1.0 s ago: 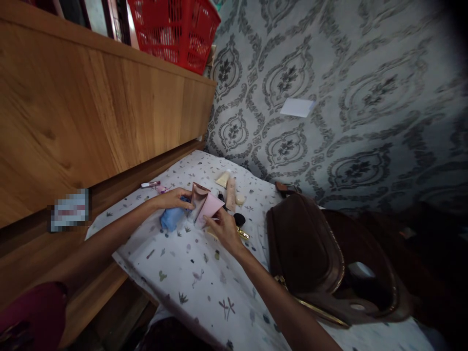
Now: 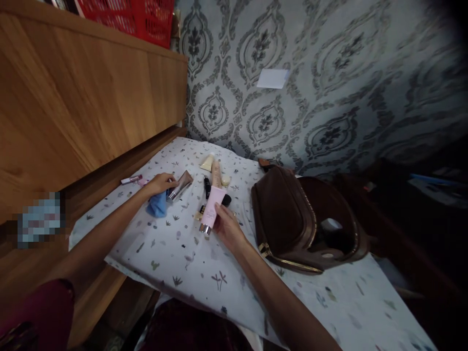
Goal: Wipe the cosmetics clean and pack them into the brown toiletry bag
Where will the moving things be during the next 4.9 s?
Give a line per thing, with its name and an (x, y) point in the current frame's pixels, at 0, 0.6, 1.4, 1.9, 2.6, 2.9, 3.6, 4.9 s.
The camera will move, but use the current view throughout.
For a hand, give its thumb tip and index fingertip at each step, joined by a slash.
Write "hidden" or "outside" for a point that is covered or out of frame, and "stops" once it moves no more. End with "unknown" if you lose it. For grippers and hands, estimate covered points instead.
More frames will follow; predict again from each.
pink cosmetic tube: (212, 210) (193, 211) hidden hidden (200, 198) (199, 204) (196, 209) hidden
metallic rose-gold tube: (180, 186) (181, 184) (195, 197) (212, 205) (211, 210) (215, 207) (209, 207) hidden
blue cleaning cloth: (157, 205) (159, 213) (194, 213) (241, 233) (193, 220) (184, 237) (184, 232) (223, 222)
left hand: (180, 183)/(176, 186) (184, 195)/(176, 193) (206, 220)/(202, 208) (252, 227)/(253, 224) (202, 183)/(202, 182) (203, 214)/(198, 195) (195, 212)/(190, 198) (224, 199)/(230, 185)
right hand: (215, 202)/(211, 204) (187, 203)/(195, 204) (227, 209)/(218, 211) (249, 213)/(235, 216) (233, 213)/(221, 217) (225, 217)/(223, 203) (224, 223)/(218, 212) unknown

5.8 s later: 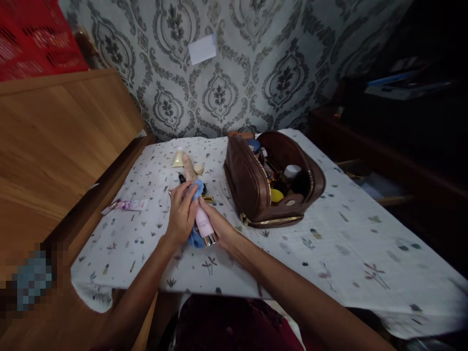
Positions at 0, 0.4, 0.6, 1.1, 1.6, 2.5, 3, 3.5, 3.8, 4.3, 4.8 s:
pink cosmetic tube: hidden (203, 211) (212, 203) (205, 198) (202, 198) (194, 202) (195, 201) (189, 188) stops
blue cleaning cloth: (197, 214) (194, 212) (203, 207) (195, 233) (192, 238) (186, 216) (181, 205) (176, 201) stops
left hand: (195, 199)/(199, 184) (192, 188)/(194, 181) (207, 203)/(204, 189) (203, 212)/(203, 204) (193, 206)/(193, 216) (184, 191)/(188, 185) (182, 185)/(182, 180) (172, 177)/(170, 182) stops

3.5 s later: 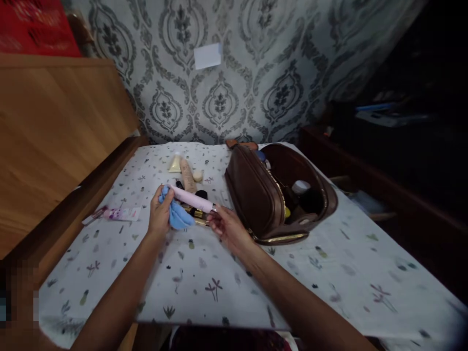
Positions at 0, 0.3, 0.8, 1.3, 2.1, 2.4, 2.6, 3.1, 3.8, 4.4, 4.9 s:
pink cosmetic tube: (194, 200) (190, 198) (190, 199) (192, 199) (194, 201) (193, 200) (192, 200) (191, 203) (186, 214) (199, 197) (297, 198)
blue cleaning cloth: (178, 214) (175, 212) (174, 213) (174, 214) (175, 218) (174, 217) (174, 217) (174, 218) (175, 226) (203, 258) (261, 266)
left hand: (175, 187)/(171, 191) (172, 185)/(166, 189) (171, 185)/(166, 189) (172, 186)/(167, 192) (172, 187)/(169, 191) (171, 187)/(167, 192) (171, 186)/(166, 191) (173, 187)/(166, 193) (182, 187)/(177, 185) (203, 233)/(192, 219) (258, 213)/(236, 202)
right hand: (213, 204)/(211, 210) (209, 207)/(207, 198) (207, 211)/(211, 204) (209, 209)/(210, 201) (217, 200)/(212, 198) (214, 202)/(210, 199) (212, 203)/(210, 207) (214, 200)/(211, 218) (194, 236)/(191, 243) (198, 228)/(204, 208) (393, 197)/(364, 161)

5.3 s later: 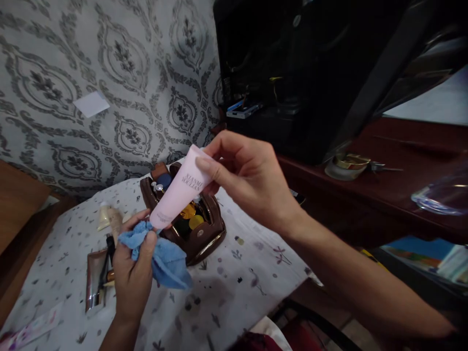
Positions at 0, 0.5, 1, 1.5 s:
pink cosmetic tube: (181, 192) (167, 195) (161, 197) (164, 200)
blue cleaning cloth: (162, 258) (177, 275) (179, 273) (181, 273)
left hand: (153, 229)/(145, 214) (168, 266)/(182, 248) (163, 263)/(182, 249) (159, 266)/(181, 249)
right hand: (192, 156)/(203, 168) (163, 182)/(166, 186) (160, 185)/(160, 190) (165, 191)/(160, 188)

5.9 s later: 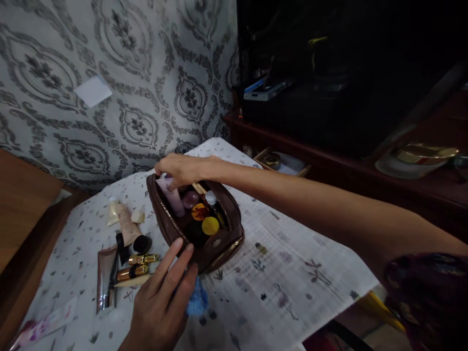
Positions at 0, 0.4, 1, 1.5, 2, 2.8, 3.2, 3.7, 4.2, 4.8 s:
blue cleaning cloth: (197, 299) (186, 309) (82, 319) (103, 309) (103, 319) (136, 286) (121, 296) (98, 316) (91, 313) (135, 303)
slim beige tube with silver cap: (132, 282) (132, 282) (132, 282) (132, 282) (137, 287) (137, 299) (132, 306) (128, 303) (135, 297) (141, 297)
left hand: (173, 284)/(197, 268) (167, 295)/(189, 275) (51, 294)/(64, 288) (100, 287)/(98, 280) (87, 296)/(93, 285) (130, 288)/(133, 290) (108, 294)/(121, 300) (82, 295)/(95, 293) (71, 282)/(84, 284) (126, 312)/(138, 291)
right hand: (173, 186)/(159, 177) (164, 171)/(164, 176) (150, 347)/(152, 349) (151, 286)/(150, 279) (153, 284)/(148, 285) (145, 296)/(144, 298) (142, 299)/(142, 297) (151, 298)/(147, 295) (153, 289)/(153, 294) (147, 292)/(147, 298)

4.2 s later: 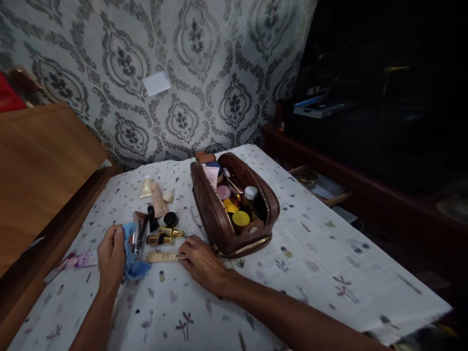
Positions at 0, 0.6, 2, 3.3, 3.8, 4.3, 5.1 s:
blue cleaning cloth: (132, 256) (163, 263) (172, 266) hidden hidden (125, 237) (157, 270)
cream tube with white cap: (147, 187) (147, 187) (147, 187) (147, 187) (141, 195) (132, 207) (182, 244)
left hand: (124, 227)/(129, 234) (155, 267)/(166, 255) (164, 266)/(172, 254) unknown
right hand: (180, 257)/(180, 261) (178, 256)/(176, 261) (173, 257)/(178, 262) (184, 256)/(181, 258) (185, 257)/(181, 254) (179, 256)/(177, 251) (176, 246)/(176, 236)

